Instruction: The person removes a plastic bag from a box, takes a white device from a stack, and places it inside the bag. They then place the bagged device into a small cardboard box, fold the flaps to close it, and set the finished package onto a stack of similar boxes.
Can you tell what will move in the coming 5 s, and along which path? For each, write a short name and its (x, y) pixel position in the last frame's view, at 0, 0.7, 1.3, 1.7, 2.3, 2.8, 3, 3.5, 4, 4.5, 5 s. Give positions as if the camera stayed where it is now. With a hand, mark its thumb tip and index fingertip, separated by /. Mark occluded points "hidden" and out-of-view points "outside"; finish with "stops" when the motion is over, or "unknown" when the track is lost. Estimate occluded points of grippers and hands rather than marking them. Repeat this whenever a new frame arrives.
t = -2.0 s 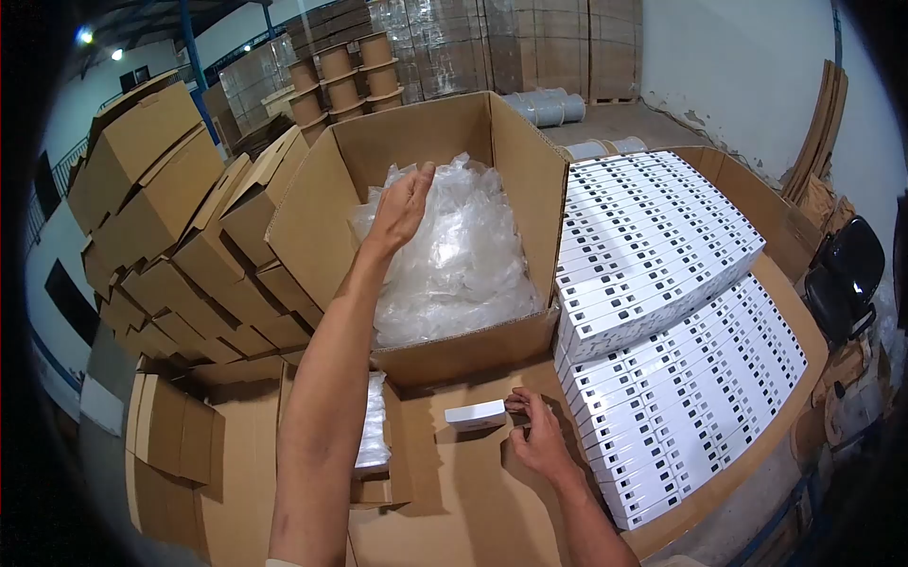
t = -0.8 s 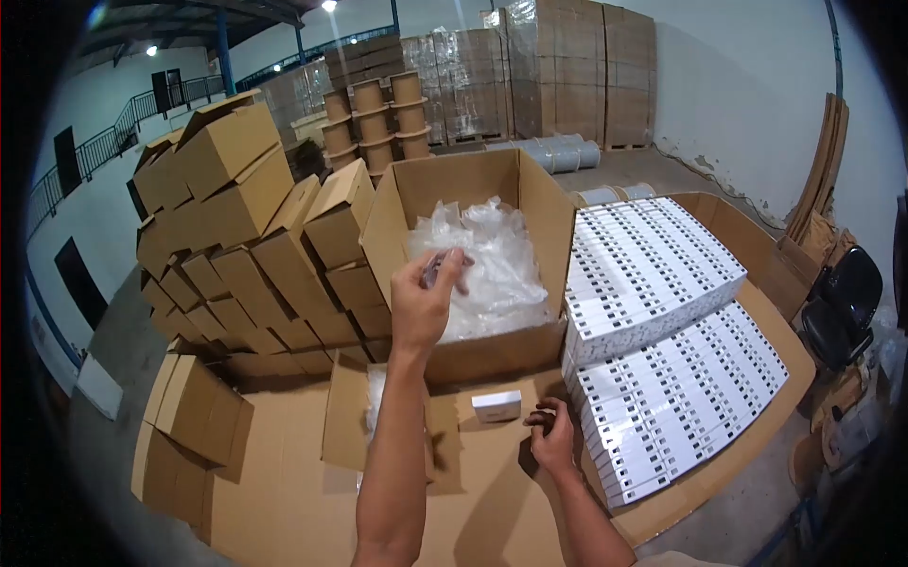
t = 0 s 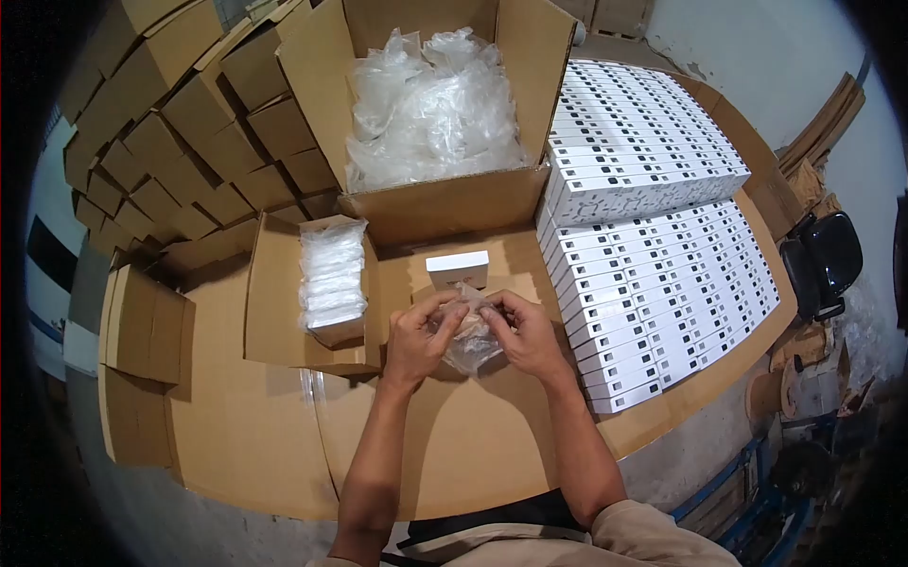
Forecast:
clear plastic bag: (470, 333) (464, 308) (466, 319) (465, 320) (459, 323) (456, 315) (452, 311) (458, 310) (458, 313) (462, 317) (462, 323)
left hand: (459, 311)/(455, 303) (442, 306)/(440, 296) (432, 300)/(433, 301) (421, 295)/(430, 301) (413, 292)/(426, 299) (406, 291)/(422, 293) (402, 295)/(414, 291) (415, 299)/(426, 315) (451, 304)/(445, 295) (451, 303)/(449, 295) (464, 314)/(457, 300)
right hand: (485, 312)/(482, 309) (495, 301)/(498, 290) (472, 310)/(479, 310) (484, 300)/(487, 300) (477, 304)/(493, 279) (500, 286)/(506, 267) (474, 297)/(482, 312) (495, 292)/(492, 308) (483, 297)/(484, 311) (502, 281)/(507, 272) (484, 302)/(484, 291)

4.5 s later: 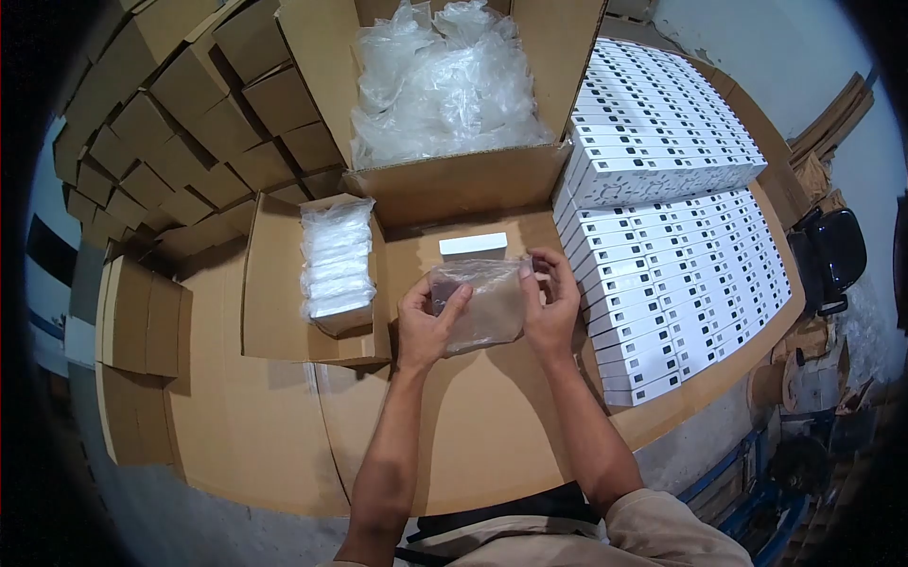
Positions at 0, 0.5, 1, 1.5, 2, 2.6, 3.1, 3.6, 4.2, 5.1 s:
clear plastic bag: (480, 305) (479, 311) (472, 317) (471, 324) (471, 323) (479, 312) (472, 300) (473, 298) (471, 299) (474, 307)
white square device with logo: (474, 249) (474, 249) (474, 249) (474, 249) (474, 249) (474, 249) (473, 253) (475, 248) (493, 211) (492, 247)
left hand: (467, 289)/(464, 280) (481, 301)/(472, 285) (475, 303)/(469, 287) (482, 310)/(484, 282) (484, 323)/(479, 296) (488, 326)/(473, 304) (478, 310)/(465, 295) stops
right hand: (523, 266)/(527, 255) (503, 288)/(504, 277) (497, 308)/(497, 298) (483, 314)/(491, 294) (483, 316)/(484, 300) (500, 254)/(495, 245) (510, 263)/(500, 240) (501, 255)/(502, 233) (523, 237)/(538, 227) (528, 243)/(538, 231)

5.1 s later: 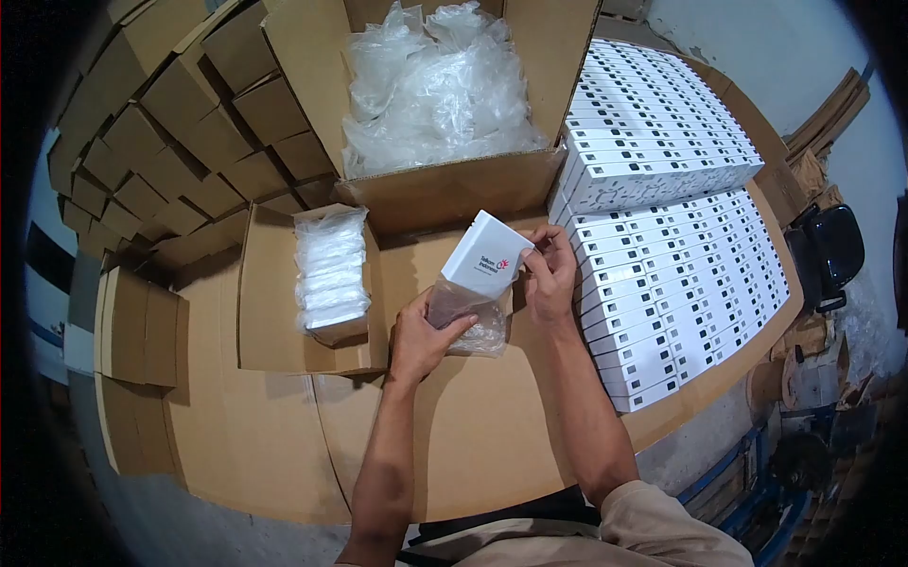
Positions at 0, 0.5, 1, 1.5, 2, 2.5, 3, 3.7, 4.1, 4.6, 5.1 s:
clear plastic bag: (470, 315) (471, 316) (466, 318) (461, 310) (465, 312) (465, 301) (463, 296) stops
white square device with logo: (487, 255) (484, 265) (472, 261) (461, 256) (465, 265) (464, 294) stops
left hand: (470, 319)/(458, 298) (474, 320)/(461, 296) (448, 292)/(454, 290) (435, 281)/(443, 276) (420, 278)/(442, 272) (419, 274)/(435, 261) (419, 274)/(436, 259) (396, 275)/(425, 259) (403, 275)/(430, 259) (443, 280)/(438, 261) (446, 284)/(444, 285)
right hand: (523, 251)/(533, 238) (518, 251)/(528, 240) (505, 247)/(512, 234) (471, 287)/(490, 226) (480, 278)/(492, 228) (486, 273)/(482, 262) (492, 268)/(485, 260) (479, 277)/(477, 258) (484, 271)/(478, 265) (479, 276)/(476, 266) (487, 282)/(483, 279)

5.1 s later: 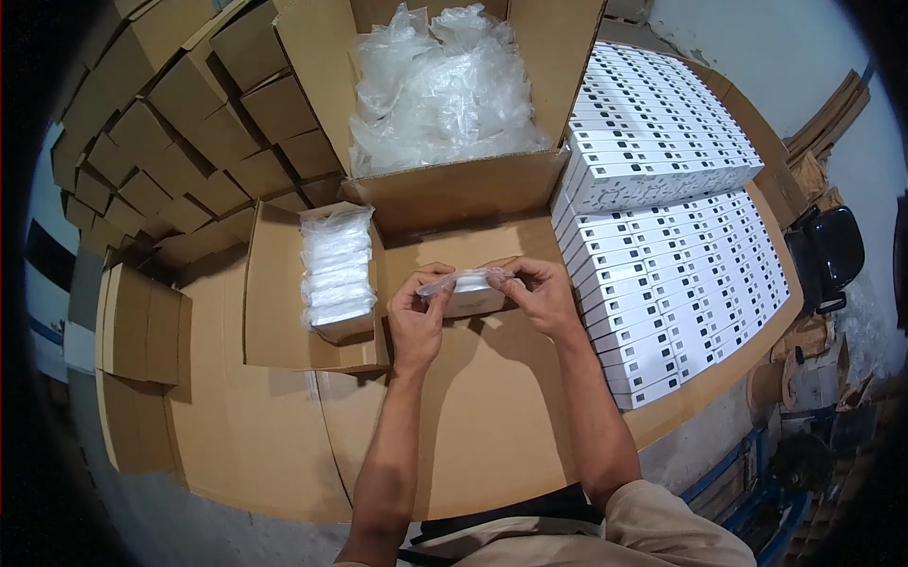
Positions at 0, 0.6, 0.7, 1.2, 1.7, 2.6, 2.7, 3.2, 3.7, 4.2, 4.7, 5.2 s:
clear plastic bag: (465, 289) (466, 287) (465, 287) (466, 289) (471, 290) (471, 291) (470, 290) (474, 280) (396, 274) (328, 320) stops
white square device with logo: (470, 292) (469, 291) (467, 291) (470, 291) (474, 291) (473, 293) (471, 292) (480, 281) (400, 276) (338, 320) (325, 322) (329, 324)
left hand: (451, 281)/(450, 282) (444, 268)/(433, 268) (445, 269)/(432, 267) (444, 270)/(432, 265) (458, 288)/(450, 276) (470, 294)/(454, 265) (468, 294)/(454, 265) (461, 342)/(411, 296) (464, 440)/(439, 396) stops
right hand: (492, 279)/(488, 277) (494, 277)/(494, 254) (493, 286)/(486, 265) (487, 294)/(484, 268) (488, 294)/(488, 272) (491, 298)/(488, 272) (492, 297)/(487, 271) (505, 282)/(504, 264) (449, 302)/(456, 278) (383, 330)/(371, 311) (366, 333)/(351, 318) (366, 335)/(359, 322)

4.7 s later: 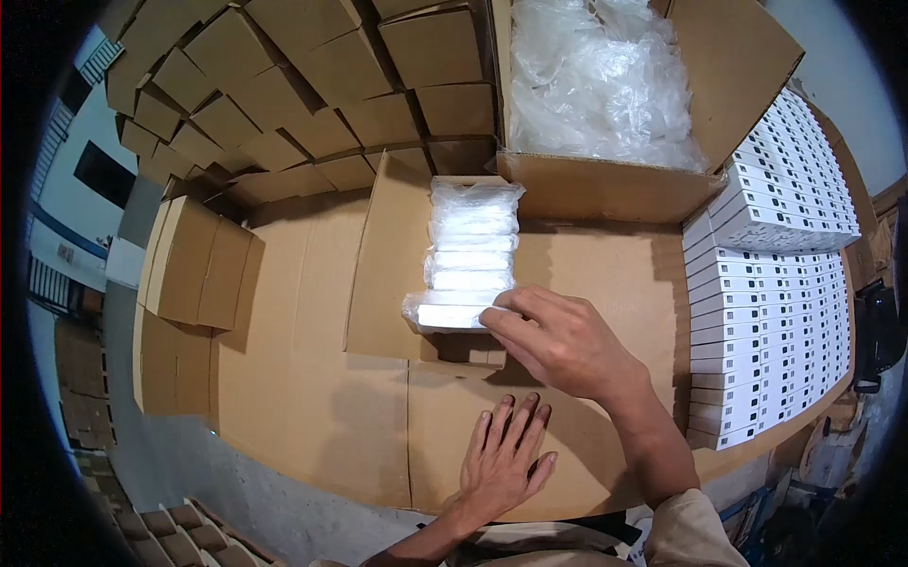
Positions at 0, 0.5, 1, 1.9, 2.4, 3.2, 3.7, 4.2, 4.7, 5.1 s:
clear plastic bag: (454, 313) (456, 313) (462, 317) (470, 324) stops
white square device with logo: (457, 316) (457, 316) (465, 319) (471, 330) stops
white square device with logo: (728, 439) (728, 439) (728, 439) (728, 439) (728, 439) (723, 455) (696, 458) (637, 348) (615, 268) (622, 248)
left hand: (552, 456)/(543, 411) (553, 453)/(543, 409) (559, 450)/(548, 405) (604, 346)/(600, 300) (598, 352)/(597, 309) (599, 355)/(601, 312) (597, 356)/(596, 314) (579, 333)/(580, 316) (565, 265)/(574, 256) (596, 272)/(585, 242)
right hand: (506, 337)/(494, 319) (501, 337)/(496, 322) (518, 336)/(498, 317) (686, 412)/(712, 360) (700, 468)/(743, 438) (721, 473)/(731, 460) (694, 475)/(717, 457) (645, 366)/(661, 343) (628, 289)/(637, 263) (641, 282)/(652, 256)

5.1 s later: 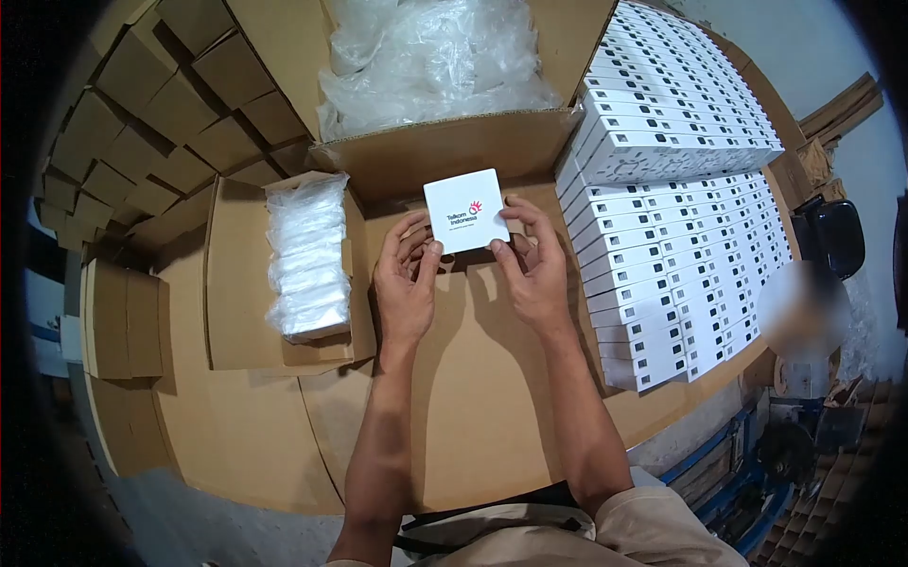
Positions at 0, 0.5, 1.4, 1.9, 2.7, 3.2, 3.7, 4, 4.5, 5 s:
white square device with logo: (465, 211) (463, 229) stops
clear plastic bag: hidden hidden hidden hidden outside (378, 17) (463, 316) (469, 333) (479, 309) (480, 304)
left hand: (439, 242)/(425, 214) (434, 254)/(423, 227) (417, 268)/(400, 218) (431, 82)/(434, 58) outside outside/(416, 8) (395, 268)/(435, 296) (456, 292)/(464, 306) (431, 289)/(420, 296) (443, 282)/(454, 278)
right hand: (495, 242)/(502, 213) (496, 246)/(504, 210) (521, 252)/(522, 202) (520, 248)/(527, 202) (519, 246)/(527, 202) (525, 255)/(531, 216) (525, 284)/(506, 278) (478, 312)/(481, 304) (510, 291)/(516, 303) (513, 281)/(514, 288)

